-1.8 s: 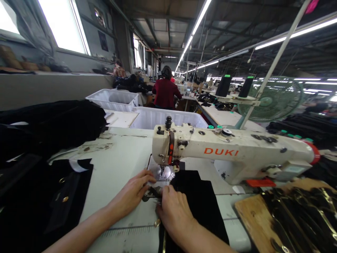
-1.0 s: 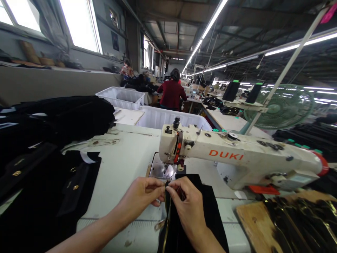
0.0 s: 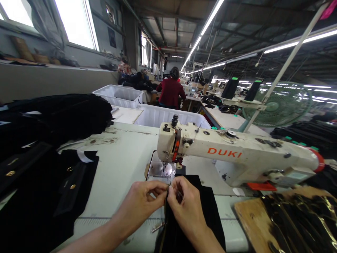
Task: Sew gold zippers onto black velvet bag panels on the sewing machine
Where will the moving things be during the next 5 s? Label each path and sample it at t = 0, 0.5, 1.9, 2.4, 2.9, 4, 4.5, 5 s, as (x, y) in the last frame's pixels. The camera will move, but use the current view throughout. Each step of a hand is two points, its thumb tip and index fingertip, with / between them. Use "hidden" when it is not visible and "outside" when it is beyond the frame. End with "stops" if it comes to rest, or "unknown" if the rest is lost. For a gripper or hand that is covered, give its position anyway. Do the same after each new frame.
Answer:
gold zipper with black tape: (165, 228) (165, 229) (164, 213) (163, 211) (163, 205) (164, 213) (164, 209) (164, 207)
plain black velvet panel: (201, 213) (201, 213) (195, 203) (194, 198) (192, 192) (194, 197) (192, 193) (191, 191)
black velvet panel with clasp flap and white label: (67, 190) (67, 190) (67, 190) (67, 190) (67, 190) (136, 202) (135, 200) (136, 198)
thread snips: (179, 195) (185, 196) (173, 213) (171, 209) (170, 210) (171, 205) stops
left hand: (169, 193)/(170, 193) (167, 190)/(166, 192) (155, 224)/(167, 217) unknown
right hand: (171, 187)/(172, 194) (170, 188)/(170, 187) (169, 207)/(162, 193) (167, 202)/(162, 187) (171, 199)/(164, 186) stops

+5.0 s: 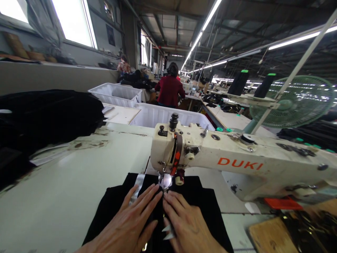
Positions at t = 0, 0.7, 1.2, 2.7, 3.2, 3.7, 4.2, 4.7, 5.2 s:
gold zipper with black tape: (160, 235) (163, 220) (163, 217) (161, 218) (159, 248) (167, 222) (161, 244) (163, 240) (171, 238)
plain black velvet panel: (196, 214) (195, 208) (196, 206) (191, 212) (201, 238) (206, 223) (202, 241) (202, 239) (214, 245)
black velvet panel with clasp flap and white label: (125, 219) (125, 213) (126, 210) (130, 213) (117, 229) (113, 237) (113, 238) (115, 229) (114, 232)
thread snips: (168, 233) (174, 227) (172, 226) (172, 203) outside outside outside outside outside
left hand: (153, 217)/(163, 194) (148, 217)/(163, 195) (147, 220)/(163, 198) (152, 201)/(164, 184) outside outside/(144, 222) outside outside outside/(144, 246)
right hand: (168, 220)/(160, 199) (172, 215)/(165, 199) (170, 212)/(163, 198) (170, 197)/(162, 184) outside (218, 226)/(207, 222) outside outside outside

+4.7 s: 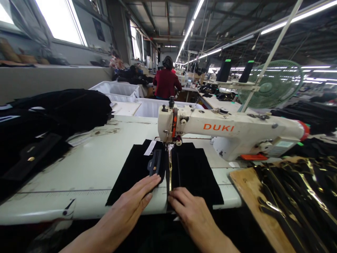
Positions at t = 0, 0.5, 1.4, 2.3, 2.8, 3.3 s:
gold zipper with black tape: (170, 176) (175, 170) (170, 180) (169, 177) (169, 169) (167, 161)
plain black velvet panel: (195, 174) (200, 168) (195, 175) (193, 173) (190, 165) (190, 165)
black velvet panel with clasp flap and white label: (140, 171) (140, 171) (142, 174) (141, 174) (142, 164) (142, 155)
thread snips: (176, 216) (176, 220) (175, 229) (176, 168) (172, 168) hidden
left hand: (150, 196)/(161, 180) (150, 191)/(159, 176) (151, 206)/(170, 192) (160, 204)/(176, 189) unknown
right hand: (174, 207)/(166, 202) (185, 187)/(181, 185) (176, 212)/(167, 204) (181, 165)/(167, 156) (180, 164)/(166, 155) (199, 149)/(196, 146)

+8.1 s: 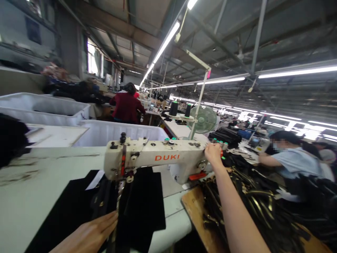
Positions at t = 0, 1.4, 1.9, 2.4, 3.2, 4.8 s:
gold zipper with black tape: (118, 204) (120, 196) (118, 199) (118, 199) (120, 205) (120, 194)
plain black velvet panel: (143, 202) (143, 183) (146, 191) (149, 199) (147, 196) (146, 192)
black velvet panel with clasp flap and white label: (82, 209) (83, 201) (79, 208) (78, 214) (81, 216) (86, 199)
left hand: (105, 249)/(127, 219) (114, 204)/(119, 203) (109, 221)/(115, 224) outside/(118, 215) (91, 251)/(119, 222) (101, 228)/(120, 205)
right hand: (207, 143)/(211, 143) (122, 193)/(125, 184) unknown

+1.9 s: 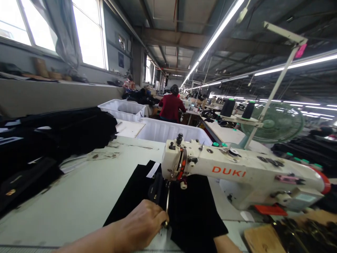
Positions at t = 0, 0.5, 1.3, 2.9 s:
gold zipper with black tape: (167, 200) (169, 201) (170, 208) (169, 194)
plain black velvet panel: (195, 203) (199, 215) (196, 209) (194, 203)
black velvet panel with clasp flap and white label: (140, 195) (139, 201) (140, 204) (144, 189)
left hand: (161, 221)/(165, 227) outside/(170, 221) (147, 244)/(170, 228) (154, 224)/(170, 209)

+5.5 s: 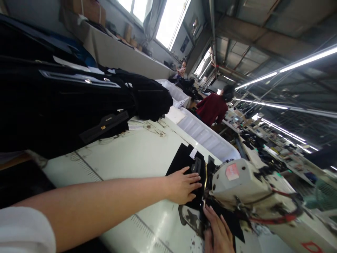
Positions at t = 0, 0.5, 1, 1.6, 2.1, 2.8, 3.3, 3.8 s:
gold zipper with black tape: (205, 185) (197, 193) (188, 203) (167, 239) (165, 233) (165, 240) (165, 244) outside
plain black velvet panel: (224, 209) (212, 199) (200, 188) (197, 228) (198, 236) (198, 238) stops
black velvet panel with clasp flap and white label: (185, 171) (173, 185) (156, 205) outside outside outside outside outside

